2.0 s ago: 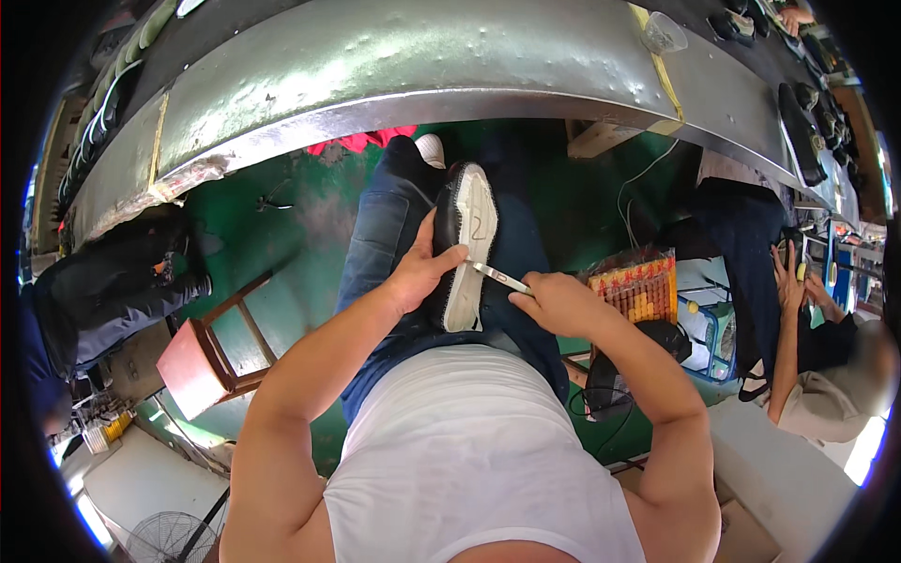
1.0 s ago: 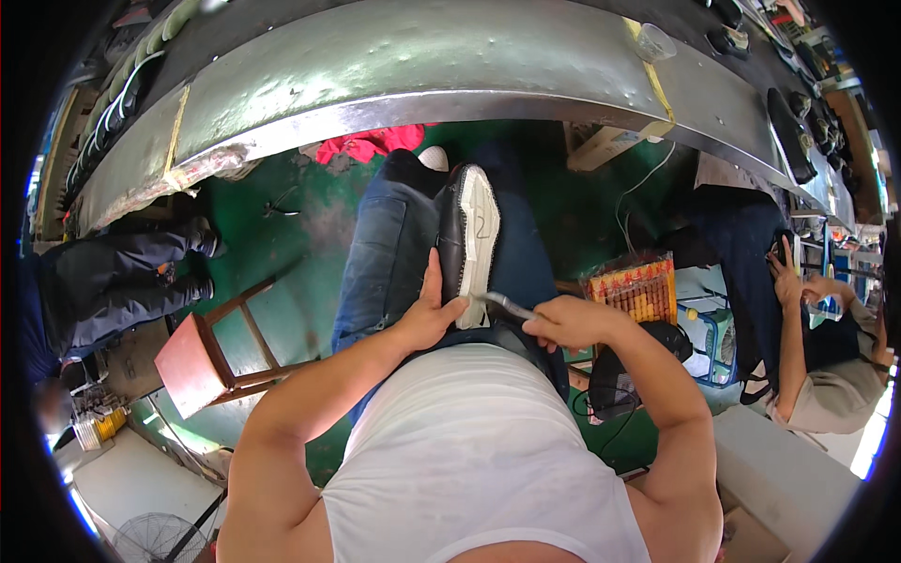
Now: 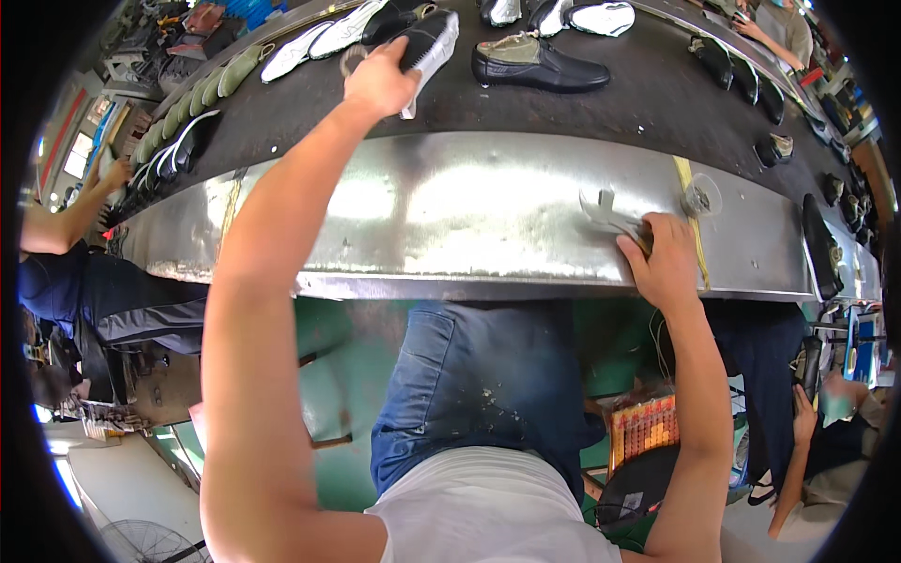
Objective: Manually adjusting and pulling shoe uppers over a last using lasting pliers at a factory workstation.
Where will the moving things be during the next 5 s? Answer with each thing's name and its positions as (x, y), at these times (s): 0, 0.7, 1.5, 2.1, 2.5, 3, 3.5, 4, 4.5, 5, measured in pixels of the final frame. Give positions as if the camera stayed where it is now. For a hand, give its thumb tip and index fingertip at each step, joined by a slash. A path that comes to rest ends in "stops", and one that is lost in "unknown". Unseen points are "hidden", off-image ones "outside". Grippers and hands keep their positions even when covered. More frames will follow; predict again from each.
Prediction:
metal lasting pliers: (622, 225) (625, 265) (607, 239) (597, 303) (600, 372) (526, 394) (513, 382) (560, 403) (555, 372) (543, 405)
black shoe on last, white insole: (412, 56) (456, 73) stops
black shoe on last, white insole: (348, 30) (347, 34) (321, 76) (501, 398) (513, 390) (485, 404) (476, 401) (481, 376) (509, 395) (501, 394)
left hand: (416, 74)/(401, 39) (325, 54)/(288, 60) (289, 100)/(305, 105) (493, 423)/(477, 365) (528, 344)/(520, 304) (480, 360)/(480, 322) (474, 364)/(483, 332) (434, 361)/(418, 321) (476, 437)/(464, 392) (488, 407)/(476, 378)
right hand: (625, 241)/(647, 221) (629, 276)/(653, 246) (619, 255)/(640, 231) (601, 329)/(613, 317) (583, 408)/(580, 401) (527, 419)/(519, 416) (514, 412)/(520, 397) (561, 437)/(566, 415) (587, 377)/(589, 366) (566, 434)/(571, 426)

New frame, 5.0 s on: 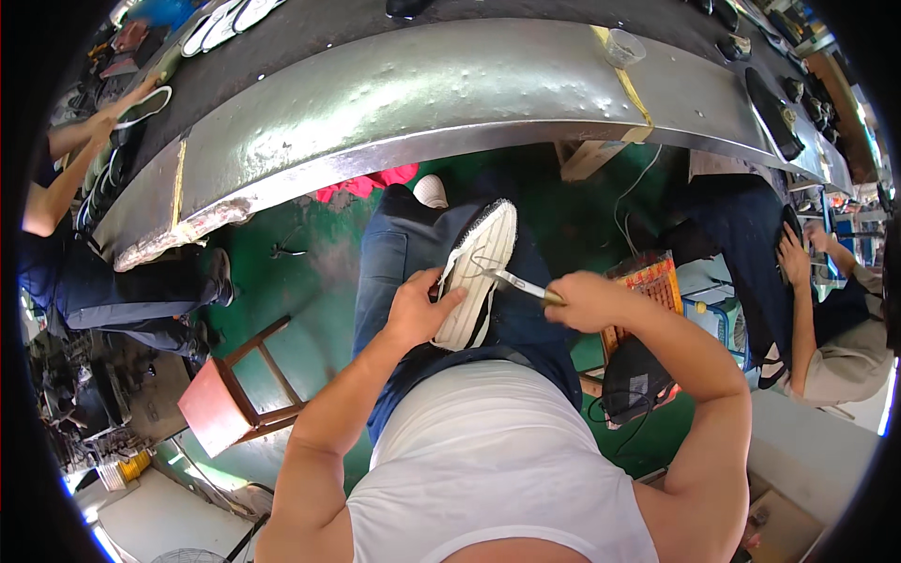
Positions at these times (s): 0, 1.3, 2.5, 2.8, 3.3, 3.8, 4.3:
metal lasting pliers: (521, 284) (512, 290) (497, 240) (488, 251) (496, 295) (552, 262) (521, 253)
black shoe on last, white insole: (473, 274) (485, 278) (480, 276) (481, 275) (476, 272) (449, 263) (469, 271)
left hand: (463, 295)/(445, 270) (473, 290)/(460, 247) (470, 281)/(481, 252) (473, 284)/(452, 239) (468, 309)/(440, 251) (355, 235)/(425, 216) (456, 259)/(441, 260)
right hand: (552, 311)/(556, 303) (529, 302)/(528, 281) (507, 258)/(529, 266) (502, 275)/(517, 272) (508, 311)/(522, 303) (560, 261)/(544, 281) (527, 268)/(521, 277)

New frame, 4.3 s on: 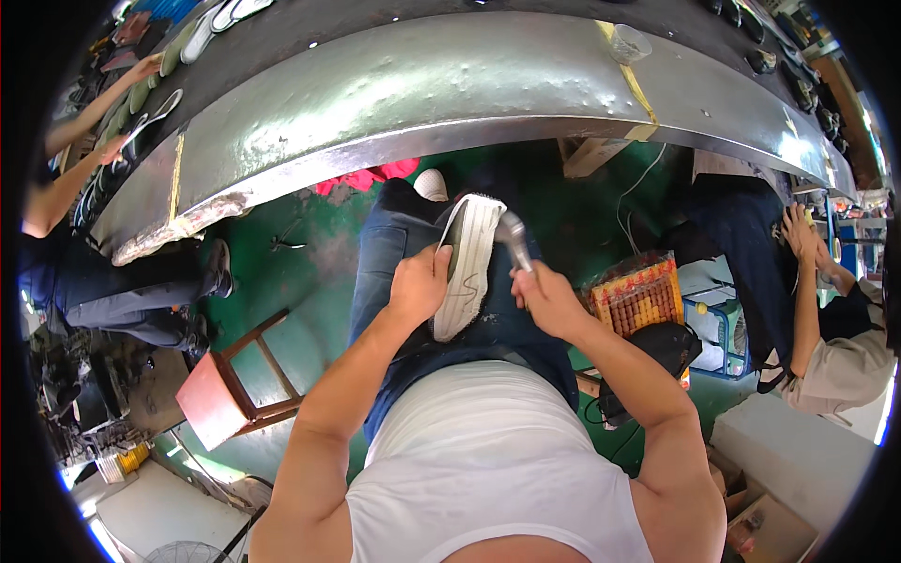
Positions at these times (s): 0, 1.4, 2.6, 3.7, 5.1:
metal lasting pliers: (520, 251) (475, 304) (487, 232) (560, 64) (560, 79)
black shoe on last, white insole: (466, 267) (461, 267) (469, 261) (386, 12) outside
left hand: (453, 255)/(438, 257) (423, 271)/(428, 259) (472, 287)/(473, 243) (378, 18)/outside (265, 99)/(301, 89)
right hand: (525, 266)/(518, 275) (507, 314)/(503, 301) (495, 248)/(512, 248) (568, 83)/(588, 65) (569, 95)/(587, 73)

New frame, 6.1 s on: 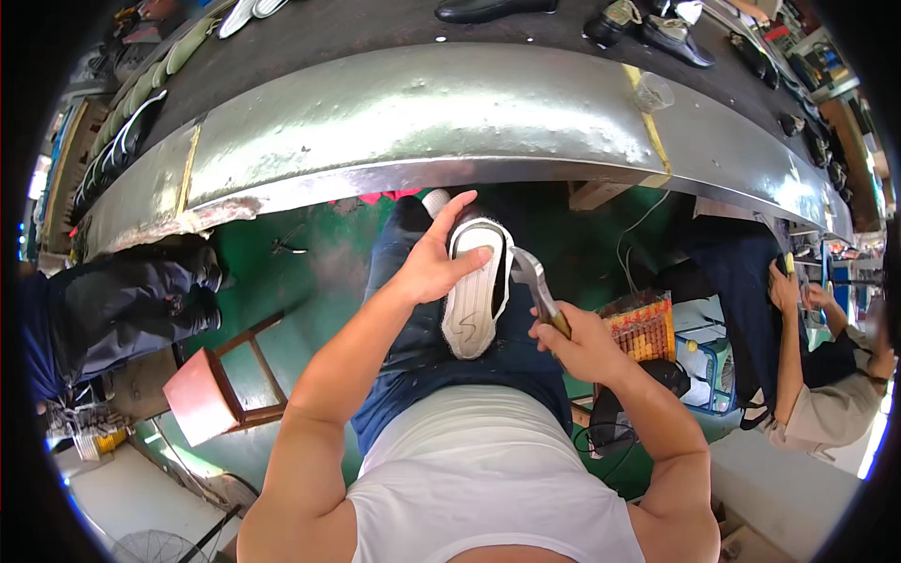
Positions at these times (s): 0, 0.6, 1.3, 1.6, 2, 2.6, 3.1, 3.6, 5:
metal lasting pliers: (541, 290) (486, 281) (480, 250) (487, 253) (497, 280) (505, 315) (484, 316) (511, 267) (546, 288)
black shoe on last, white insole: (476, 284) (447, 297) (443, 294) (447, 292) (459, 291) (485, 288) (474, 283) (472, 282) (481, 289)
left hand: (488, 254)/(474, 194) (437, 258)/(438, 228) (432, 247)/(431, 224) (429, 268)/(416, 241) (434, 314)/(430, 265) (472, 339)/(446, 281) (433, 276)/(445, 270) (465, 293)/(463, 253) (478, 242)/(478, 240)
right hand: (539, 329)/(536, 316) (487, 312)/(489, 305) (488, 298)/(499, 302) (476, 289)/(500, 284) (482, 304)/(492, 296) (534, 331)/(521, 298) (506, 338)/(511, 324) (523, 298)/(536, 291) (537, 313)/(534, 301)

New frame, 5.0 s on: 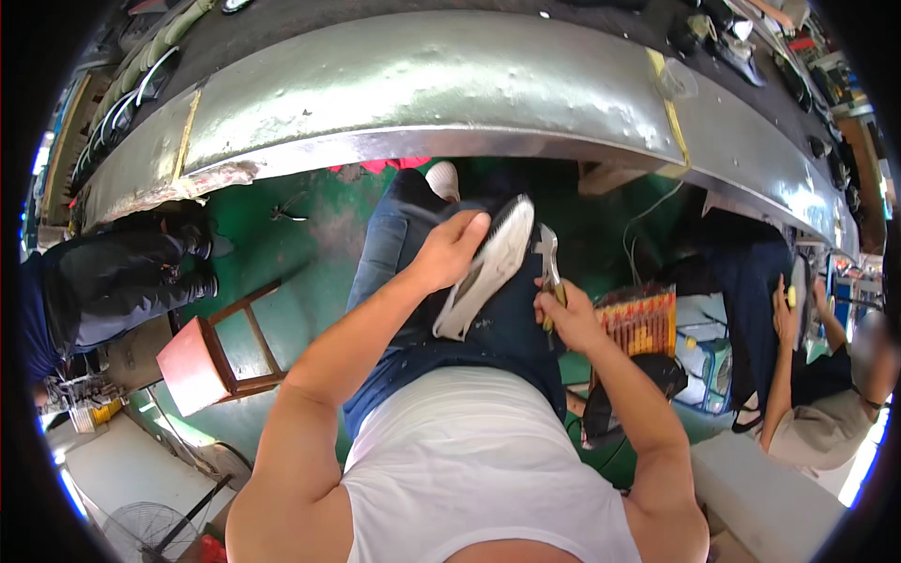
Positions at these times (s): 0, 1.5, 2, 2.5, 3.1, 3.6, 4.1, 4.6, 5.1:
metal lasting pliers: (550, 272) (492, 277) (526, 261) (519, 301) (516, 311) (514, 339) (506, 312) (602, 196) (603, 103)
black shoe on last, white insole: (483, 267) (468, 278) (470, 278) (470, 281) (479, 283) (481, 283) (476, 284) (395, 220) outside
left hand: (483, 219)/(484, 216) (460, 246)/(465, 236) (478, 241)/(473, 241) (485, 251)/(476, 245) (481, 285)/(463, 242) (467, 298)/(434, 251) (475, 331)/(433, 272) (338, 291)/(354, 204) outside
right hand: (539, 296)/(536, 284) (487, 298)/(492, 311) (531, 285)/(532, 297) (536, 326)/(540, 315) (524, 338)/(533, 325) (528, 357)/(526, 369) (510, 338)/(524, 336) (600, 221)/(619, 198) (611, 122)/(633, 105)

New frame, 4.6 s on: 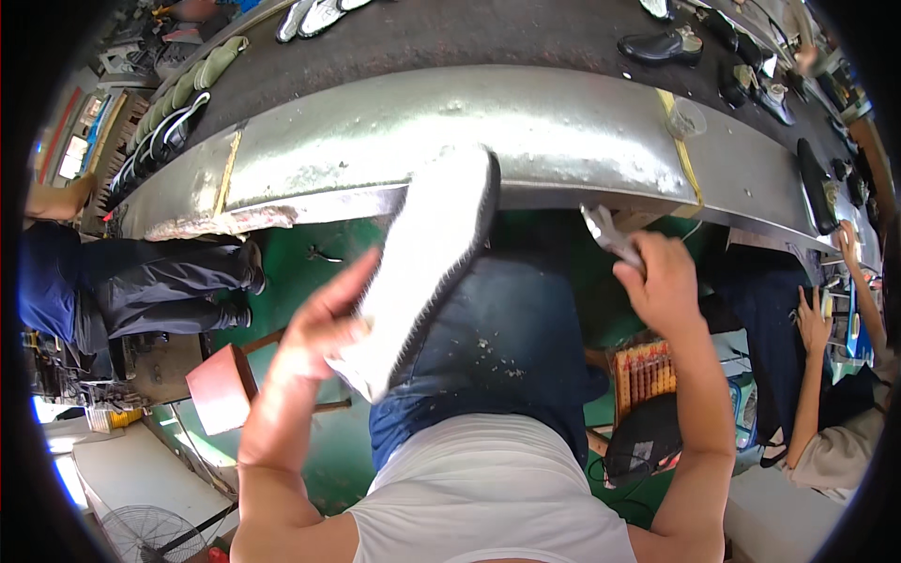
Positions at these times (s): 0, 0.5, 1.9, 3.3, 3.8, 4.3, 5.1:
metal lasting pliers: (615, 241) (615, 148) (612, 147) (524, 315) (509, 306) (525, 274) (528, 350)
black shoe on last, white insole: (420, 270) (471, 2) (500, 16) (500, 16) (500, 16) (500, 16) hidden
black shoe on last, white insole: (322, 14) (322, 14) (304, 46) (482, 322) (474, 320) (484, 313) (511, 315)
left hand: (368, 330)/(384, 252) (468, 52)/(489, 30) (293, 74)/(300, 78) (473, 280)/(470, 243) (466, 281)/(474, 249) (477, 279)/(466, 246) (493, 367)/(472, 310)
right hand: (614, 265)/(632, 242) (624, 166)/(643, 147) (619, 162)/(639, 147) (529, 343)/(518, 343) (520, 333)/(524, 315) (521, 308)/(535, 294) (554, 369)/(547, 341)

